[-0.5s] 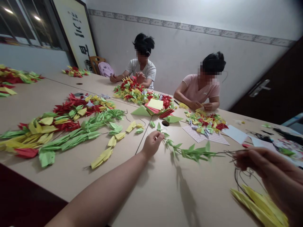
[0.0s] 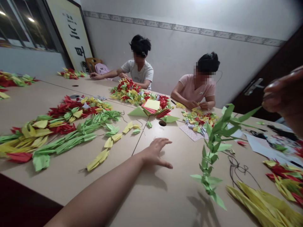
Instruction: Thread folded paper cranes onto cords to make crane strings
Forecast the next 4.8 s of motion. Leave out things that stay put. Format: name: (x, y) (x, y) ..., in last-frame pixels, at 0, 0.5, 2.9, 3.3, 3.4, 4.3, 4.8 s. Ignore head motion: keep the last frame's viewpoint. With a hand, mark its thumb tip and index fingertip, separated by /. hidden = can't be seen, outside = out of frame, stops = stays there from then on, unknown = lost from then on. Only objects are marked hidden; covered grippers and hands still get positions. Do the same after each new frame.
green paper crane string: (189, 143) (201, 134) (178, 156) stops
left hand: (171, 169)/(173, 143) (170, 161)/(172, 155) (140, 143)/(146, 142) (142, 142)/(146, 142) (145, 142)/(146, 142) stops

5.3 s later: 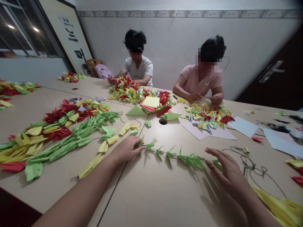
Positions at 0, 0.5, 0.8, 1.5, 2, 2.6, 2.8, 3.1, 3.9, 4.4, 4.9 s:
left hand: (144, 147)/(143, 145) (144, 146)/(143, 145) (144, 146)/(144, 144) (141, 139)/(142, 131) (145, 159)/(141, 140) (156, 161)/(149, 140) (163, 165)/(156, 142) (169, 171)/(160, 148) (191, 177)/(182, 153) (211, 184)/(199, 154) (231, 196)/(214, 159)
right hand: (208, 161)/(206, 150) (206, 164)/(206, 161) (201, 164)/(203, 159) (202, 164)/(204, 161) (212, 162)/(211, 160) (261, 160)/(258, 160) (256, 161)/(253, 161) (250, 160)/(247, 162) (257, 161)/(250, 163) stops

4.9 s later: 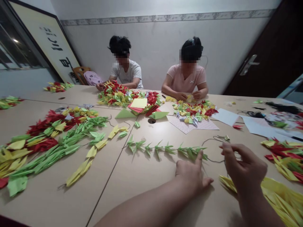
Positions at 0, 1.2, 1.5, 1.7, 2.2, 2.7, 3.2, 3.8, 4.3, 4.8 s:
left hand: (213, 181)/(198, 150) (133, 159)/(127, 138) (133, 156)/(127, 137) (133, 157)/(128, 139) (140, 162)/(136, 142) (156, 165)/(148, 146) (174, 171)/(165, 144) (191, 172)/(181, 146) (203, 175)/(192, 147) (207, 177)/(199, 149)
right hand: (225, 145)/(223, 148) (213, 147)/(216, 148) (214, 147)/(217, 149) (214, 147)/(217, 149) (215, 146)/(217, 148) (216, 148)/(217, 149) (212, 150)/(214, 150) (206, 147)/(207, 150) (223, 147)/(215, 150) unknown

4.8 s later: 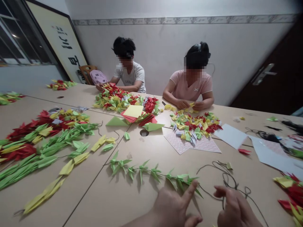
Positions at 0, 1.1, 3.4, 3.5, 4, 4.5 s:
left hand: (198, 224)/(192, 181) (115, 160)/(117, 156) (113, 158)/(114, 161) (113, 158)/(115, 159) (115, 167)/(116, 156) (114, 164)/(108, 165)

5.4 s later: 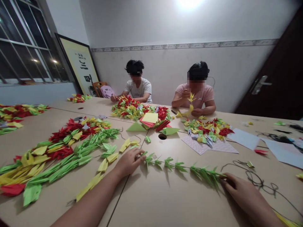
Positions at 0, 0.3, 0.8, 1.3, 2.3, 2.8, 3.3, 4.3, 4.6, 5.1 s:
left hand: (145, 156)/(145, 154) (143, 156)/(142, 157) (141, 153)/(140, 157) (141, 152)/(141, 152) (144, 169)/(138, 151) (149, 168)/(141, 149) (153, 172)/(147, 152) (174, 171)/(165, 152) (174, 166)/(165, 150) (187, 179)/(178, 156)

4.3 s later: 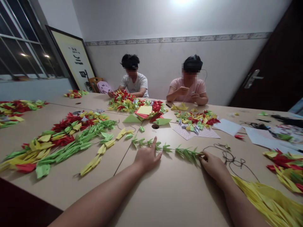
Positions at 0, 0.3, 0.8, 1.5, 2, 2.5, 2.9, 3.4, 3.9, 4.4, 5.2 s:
left hand: (161, 152)/(155, 137) (162, 148)/(156, 136) (172, 157)/(166, 140) (185, 161)/(177, 141) (186, 164)/(181, 143) (190, 166)/(186, 146) (203, 170)/(197, 147) (186, 179)/(187, 155) (136, 132)/(135, 129) (140, 136)/(138, 133) (137, 138)/(135, 141)
right hand: (201, 157)/(198, 156) (201, 157)/(197, 156) (201, 156)/(197, 155) (200, 156)/(197, 155) (200, 156)/(197, 155) (200, 155)/(197, 155) (201, 155)/(197, 153) (201, 155)/(196, 153) (201, 155)/(196, 154) (204, 152)/(201, 149) (190, 163)/(185, 164)

